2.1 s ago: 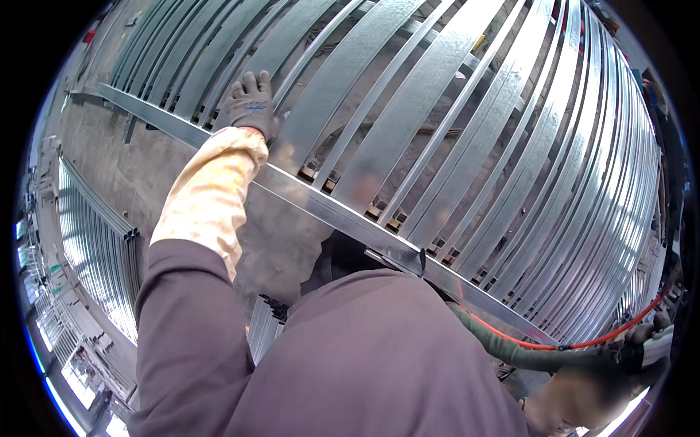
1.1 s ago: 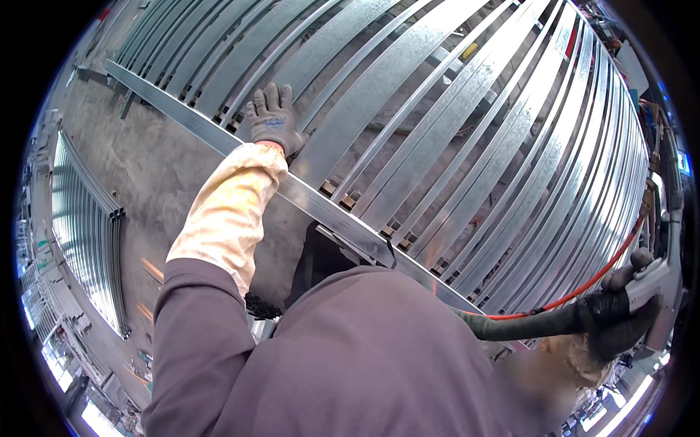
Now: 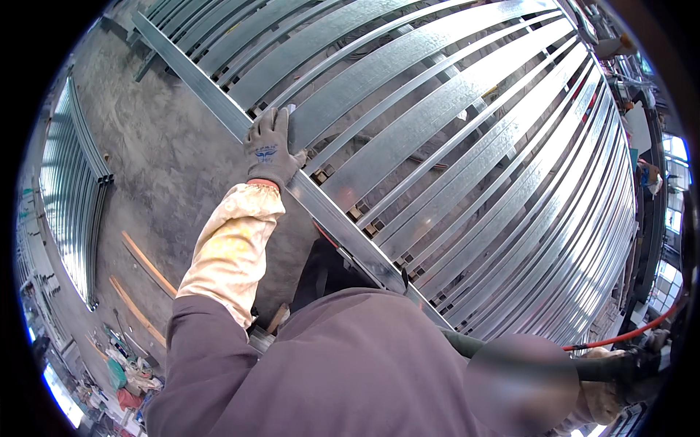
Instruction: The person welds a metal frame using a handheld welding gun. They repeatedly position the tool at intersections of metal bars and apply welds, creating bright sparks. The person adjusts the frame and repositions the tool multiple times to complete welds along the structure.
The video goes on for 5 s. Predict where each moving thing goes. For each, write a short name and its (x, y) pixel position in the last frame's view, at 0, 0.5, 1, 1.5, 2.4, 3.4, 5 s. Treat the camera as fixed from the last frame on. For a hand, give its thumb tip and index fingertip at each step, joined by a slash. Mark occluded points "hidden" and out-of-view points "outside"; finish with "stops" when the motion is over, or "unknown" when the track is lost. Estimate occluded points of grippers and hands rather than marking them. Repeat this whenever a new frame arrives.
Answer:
silver handheld welding gun: (665, 352) (597, 98) (350, 85) (323, 93) (317, 95) (318, 97) (337, 109)
left hand: (301, 152)/(282, 107) (296, 150)/(235, 150) stops
right hand: (657, 342)/(650, 311) (619, 137)/(583, 123) (359, 88)/(352, 101) (331, 97)/(328, 111) (320, 103)/(319, 110) (323, 104)/(319, 107) (343, 117)/(338, 121)

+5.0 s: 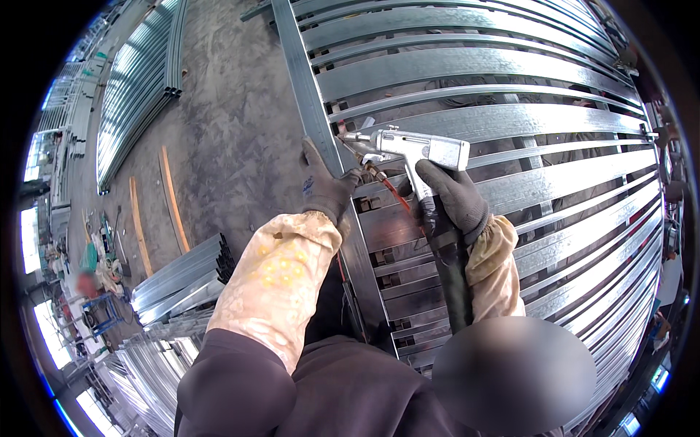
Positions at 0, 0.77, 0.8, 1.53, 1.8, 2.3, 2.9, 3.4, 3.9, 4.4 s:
silver handheld welding gun: (417, 150) (414, 151) (414, 151) (413, 154) (413, 157) (413, 160) (414, 167) (415, 173) (417, 179) (419, 183)
left hand: (353, 171)/(301, 139) (357, 174)/(305, 142) (356, 173)/(305, 142) (350, 170)/(302, 138) (347, 169)/(302, 136) (349, 170)/(303, 137) (325, 160)/(303, 139) stops
right hand: (419, 162)/(411, 163) (414, 165)/(406, 170) (414, 165)/(407, 169) (415, 170)/(408, 174) (414, 172)/(408, 175) (415, 176)/(410, 179) (415, 184)/(409, 186) (416, 190)/(409, 193) (418, 198)/(411, 196) (419, 201)/(412, 201)

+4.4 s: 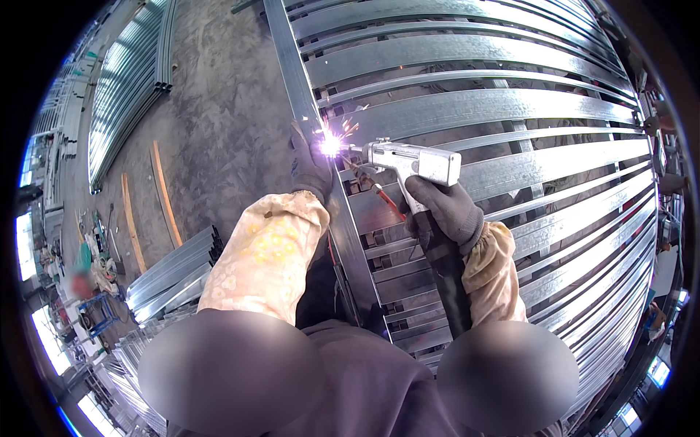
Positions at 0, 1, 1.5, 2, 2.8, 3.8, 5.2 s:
silver handheld welding gun: (408, 163) (412, 172) (415, 175) (414, 175) (443, 194) (426, 193) (427, 202)
left hand: (315, 140)/(293, 125) (316, 141)/(292, 122) (316, 143)/(291, 122) (316, 144)/(292, 125) (317, 143)/(295, 125) (324, 182)/(310, 168) (324, 180)/(308, 165)
right hand: (408, 180)/(401, 181) (412, 191)/(405, 192) (415, 193)/(407, 196) (415, 195)/(406, 192) (446, 214)/(437, 209) (433, 207)/(423, 214) (432, 217)/(422, 230)

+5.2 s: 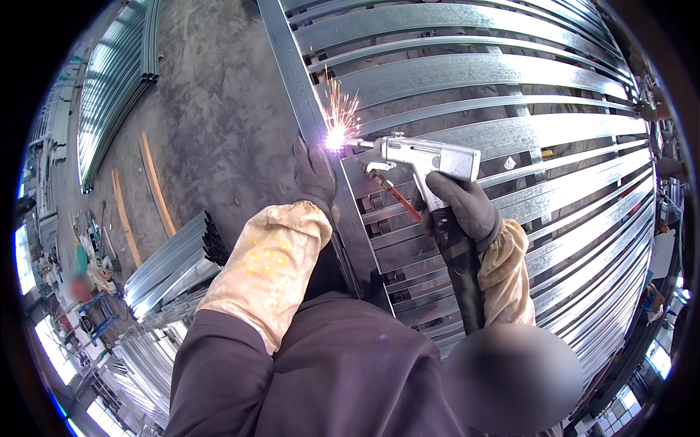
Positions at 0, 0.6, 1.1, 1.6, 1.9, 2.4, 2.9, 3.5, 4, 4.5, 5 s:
silver handheld welding gun: (425, 160) (435, 162) (464, 190) (445, 186) (436, 184) (434, 184) (433, 187) (434, 191) (436, 195) (437, 199) (437, 204)
left hand: (316, 147)/(299, 134) (317, 146)/(297, 136) (364, 197)/(303, 158) (362, 200)/(304, 157) (360, 200)/(304, 157) (362, 200)/(305, 158) (364, 199)/(306, 156) (363, 199)/(307, 156) (361, 199)/(307, 154) (334, 194)/(309, 161) (327, 207)/(320, 181)
right hand: (431, 174)/(421, 189) (440, 181)/(430, 182) (469, 209)/(452, 210) (448, 208)/(436, 209) (439, 207)/(427, 204) (437, 205)/(426, 202) (437, 206)/(427, 210) (437, 212)/(428, 211) (438, 215)/(428, 215) (440, 220)/(430, 222) (441, 224)/(430, 229)

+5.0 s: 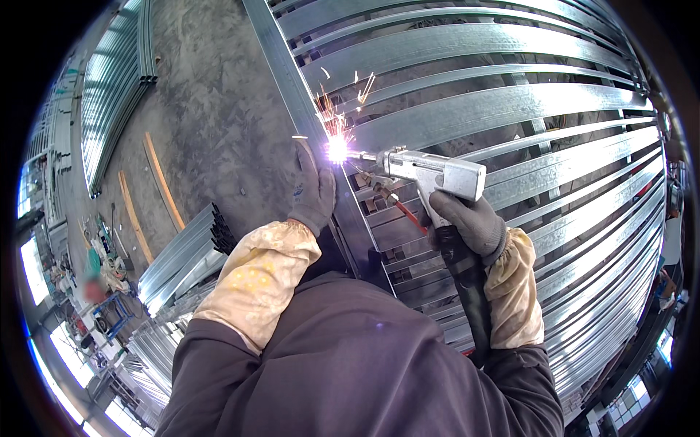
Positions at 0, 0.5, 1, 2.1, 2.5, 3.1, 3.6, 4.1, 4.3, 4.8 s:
silver handheld welding gun: (429, 175) (431, 179) (433, 184) (435, 194) (437, 198) (438, 202) (462, 207) (483, 238) (476, 237) (452, 223)
left hand: (324, 188)/(315, 162) (326, 184)/(312, 153) (325, 171)/(300, 141) (327, 168)/(298, 137) (325, 169)/(297, 138) (325, 167)/(298, 136) (338, 174)/(300, 140) (366, 195)/(313, 157) stops
right hand: (433, 194)/(424, 201) (434, 201)/(425, 204) (435, 206)/(425, 206) (438, 218)/(427, 216) (438, 221)/(427, 216) (440, 226)/(429, 223) (464, 229)/(449, 226) (483, 259)/(469, 250) (477, 259)/(461, 250) (457, 244)/(443, 233)

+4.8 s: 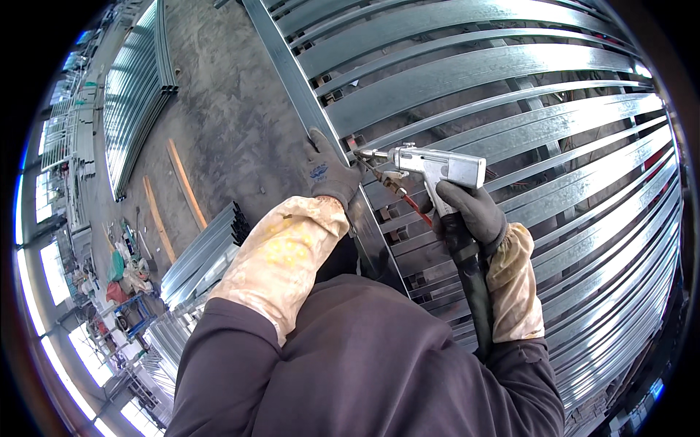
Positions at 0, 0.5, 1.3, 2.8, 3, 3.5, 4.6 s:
silver handheld welding gun: (434, 168) (428, 164) (427, 164) (431, 175) (469, 173) (622, 422) (608, 391)
left hand: (359, 159)/(308, 129) (358, 158)/(308, 130) (360, 163)/(308, 132) (342, 165)/(310, 130) (343, 163)/(311, 126) (350, 155)/(315, 118) (422, 274)/(428, 263)
right hand: (439, 185)/(430, 184) (433, 180)/(424, 180) (431, 180)/(422, 184) (436, 190)/(425, 196) (475, 192)/(463, 194) (619, 433)/(620, 398) (583, 409)/(594, 392)

